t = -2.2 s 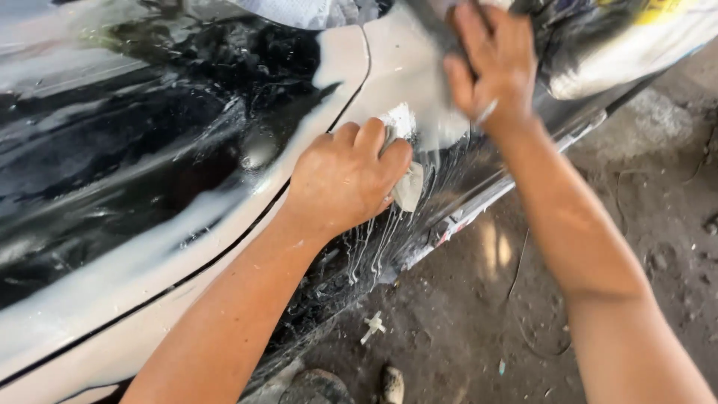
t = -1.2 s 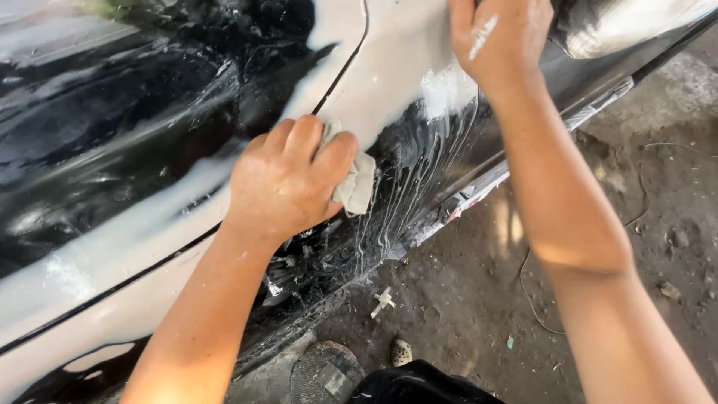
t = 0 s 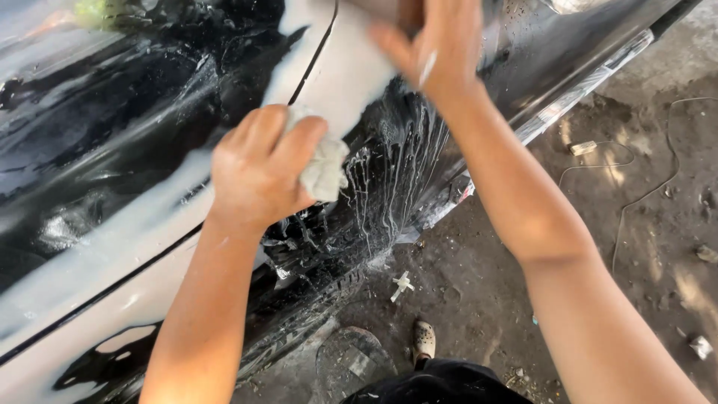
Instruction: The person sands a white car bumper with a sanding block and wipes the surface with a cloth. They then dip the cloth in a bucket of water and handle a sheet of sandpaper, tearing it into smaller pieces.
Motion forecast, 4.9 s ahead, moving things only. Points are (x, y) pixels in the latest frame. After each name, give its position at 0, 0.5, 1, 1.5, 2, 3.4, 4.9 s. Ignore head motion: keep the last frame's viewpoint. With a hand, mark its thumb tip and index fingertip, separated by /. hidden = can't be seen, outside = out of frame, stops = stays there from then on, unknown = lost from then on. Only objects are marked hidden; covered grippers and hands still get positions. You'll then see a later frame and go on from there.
off-white wiping cloth: (322, 165) (254, 201) (264, 191) (261, 188) (262, 183) hidden (435, 219)
brown sanding block wrapped in sandpaper: hidden (376, 123) (383, 85) (381, 94) (362, 93) (482, 238) (490, 234)
left hand: (307, 148)/(308, 130) (285, 173)/(248, 151) (295, 168)/(259, 146) (292, 162)/(260, 141) (290, 157)/(258, 140) outside (416, 216)/(421, 199)

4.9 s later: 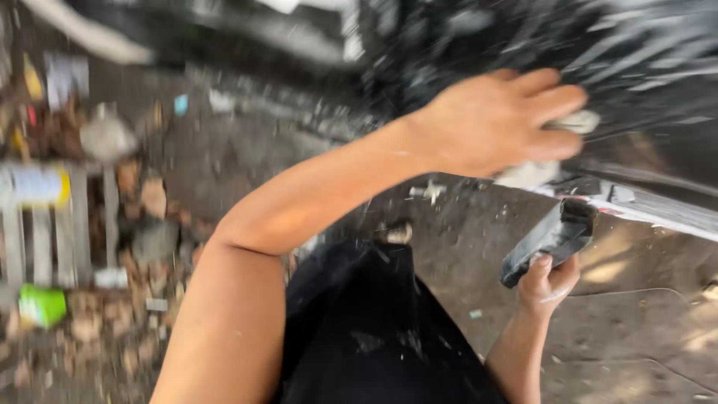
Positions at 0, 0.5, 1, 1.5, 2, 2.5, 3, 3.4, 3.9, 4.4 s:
off-white wiping cloth: (538, 160) (211, 174) (64, 140) outside outside outside outside outside outside outside
brown sanding block wrapped in sandpaper: (550, 241) (294, 176) outside outside outside outside outside outside outside outside
left hand: (522, 142)/(555, 131) (190, 158)/(195, 154) (46, 133)/(59, 124) outside outside outside outside outside outside outside
right hand: (545, 257)/(542, 236) (344, 196)/(355, 170) (56, 129)/(79, 111) outside outside outside outside outside outside outside

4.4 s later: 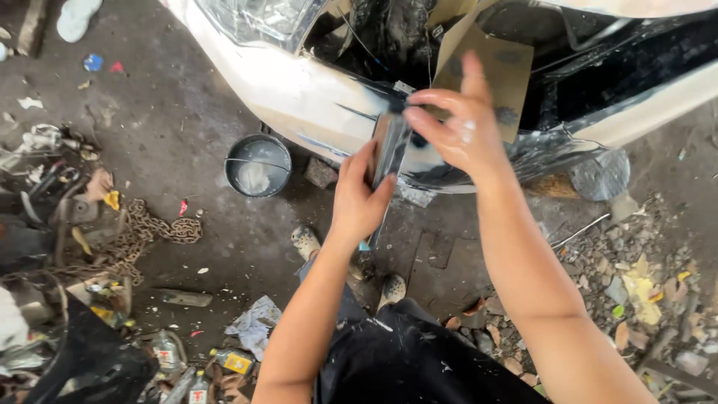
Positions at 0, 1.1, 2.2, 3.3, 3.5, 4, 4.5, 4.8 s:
brown sanding block wrapped in sandpaper: (385, 168) (420, 85) stops
dark gray sandpaper with tan backing: (485, 81) (662, 193) (632, 321) (651, 352) (636, 356) (616, 335) (622, 339) (624, 330)
left hand: (388, 177)/(367, 137) (504, 132)/(487, 92) (646, 296)/(643, 279) (665, 298)/(659, 288) (670, 297)/(659, 291) (666, 290)/(657, 282) (679, 296)/(667, 288) (682, 280)/(669, 273)
right hand: (413, 115)/(425, 88) (655, 273)/(698, 259) (651, 343)/(641, 307) (697, 357)/(701, 342) outside/(716, 339) (708, 328)/(705, 322) (672, 325)/(667, 318) (673, 320)/(670, 323)

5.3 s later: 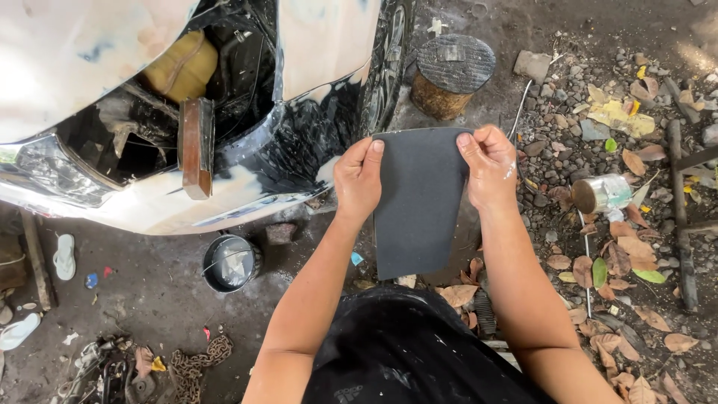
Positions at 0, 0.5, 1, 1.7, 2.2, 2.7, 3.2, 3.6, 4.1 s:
dark gray sandpaper with tan backing: (418, 201) (421, 190) (436, 192) (431, 183) (370, 170) (314, 173) (294, 166) (285, 153) (301, 131)
left hand: (379, 143)/(382, 145) (389, 135)/(388, 136) (406, 129)/(405, 128) (392, 125)/(393, 125) (311, 120)/(315, 113) (249, 124)/(256, 121) (220, 128)/(227, 121) (222, 125)/(231, 114) (270, 133)/(266, 128)
right hand: (463, 137)/(469, 138) (463, 153)/(461, 153) (477, 162)/(473, 163) (468, 170)/(461, 172) (414, 178)/(409, 178) (363, 196)/(361, 192) (351, 204)/(351, 202) (345, 199)/(344, 195) (350, 199)/(353, 188)

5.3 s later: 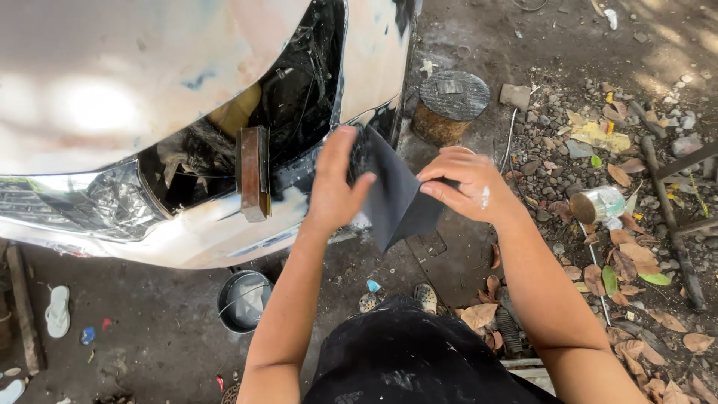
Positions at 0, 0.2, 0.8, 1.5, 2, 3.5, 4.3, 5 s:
dark gray sandpaper with tan backing: (398, 196) (416, 223) (388, 233) (373, 284) (375, 273) (352, 266) (344, 229) (220, 272)
dark gray sandpaper half-sheet: hidden hidden hidden (417, 260) (430, 269) (443, 251) (431, 214) (352, 169)
left hand: (367, 175)/(355, 135) (399, 192)/(410, 162) (379, 182)/(378, 178) (359, 212)/(356, 213) (330, 238)/(335, 229) (317, 234)/(322, 232) (322, 246)/(331, 241) (204, 297)/(215, 300)
right hand: (423, 187)/(425, 178) (413, 194)/(413, 184) (392, 179)/(395, 173) (405, 223)/(405, 212) (454, 238)/(451, 227) (461, 229)/(457, 227) (435, 233)/(434, 221) (373, 169)/(368, 150)

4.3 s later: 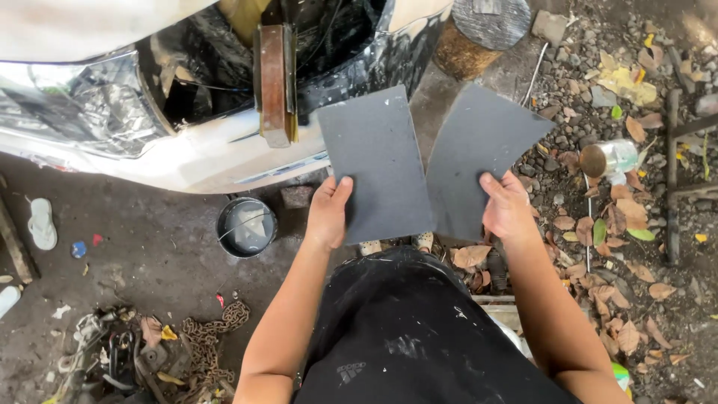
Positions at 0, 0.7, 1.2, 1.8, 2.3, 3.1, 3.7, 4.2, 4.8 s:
dark gray sandpaper with tan backing: (376, 165) (234, 203) (274, 199) (350, 171) (400, 206) (395, 150) (418, 187) (405, 190) (407, 190)
dark gray sandpaper half-sheet: (477, 157) (397, 93) (318, 30) stops
left hand: (350, 182)/(360, 177) (218, 229)/(230, 232) (253, 219)/(263, 219) (356, 171)/(357, 148) (362, 198)/(366, 154) (391, 162)/(387, 140) (390, 164)/(397, 161) (376, 160)/(383, 162) (381, 156)/(386, 149)
right hand: (478, 178)/(476, 165) (421, 97)/(417, 72) (355, 38)/outside (359, 188)/(354, 138) (446, 177)/(433, 155) (409, 188)/(415, 158) (425, 173)/(427, 159) (414, 172)/(417, 157) (440, 161)/(439, 156)

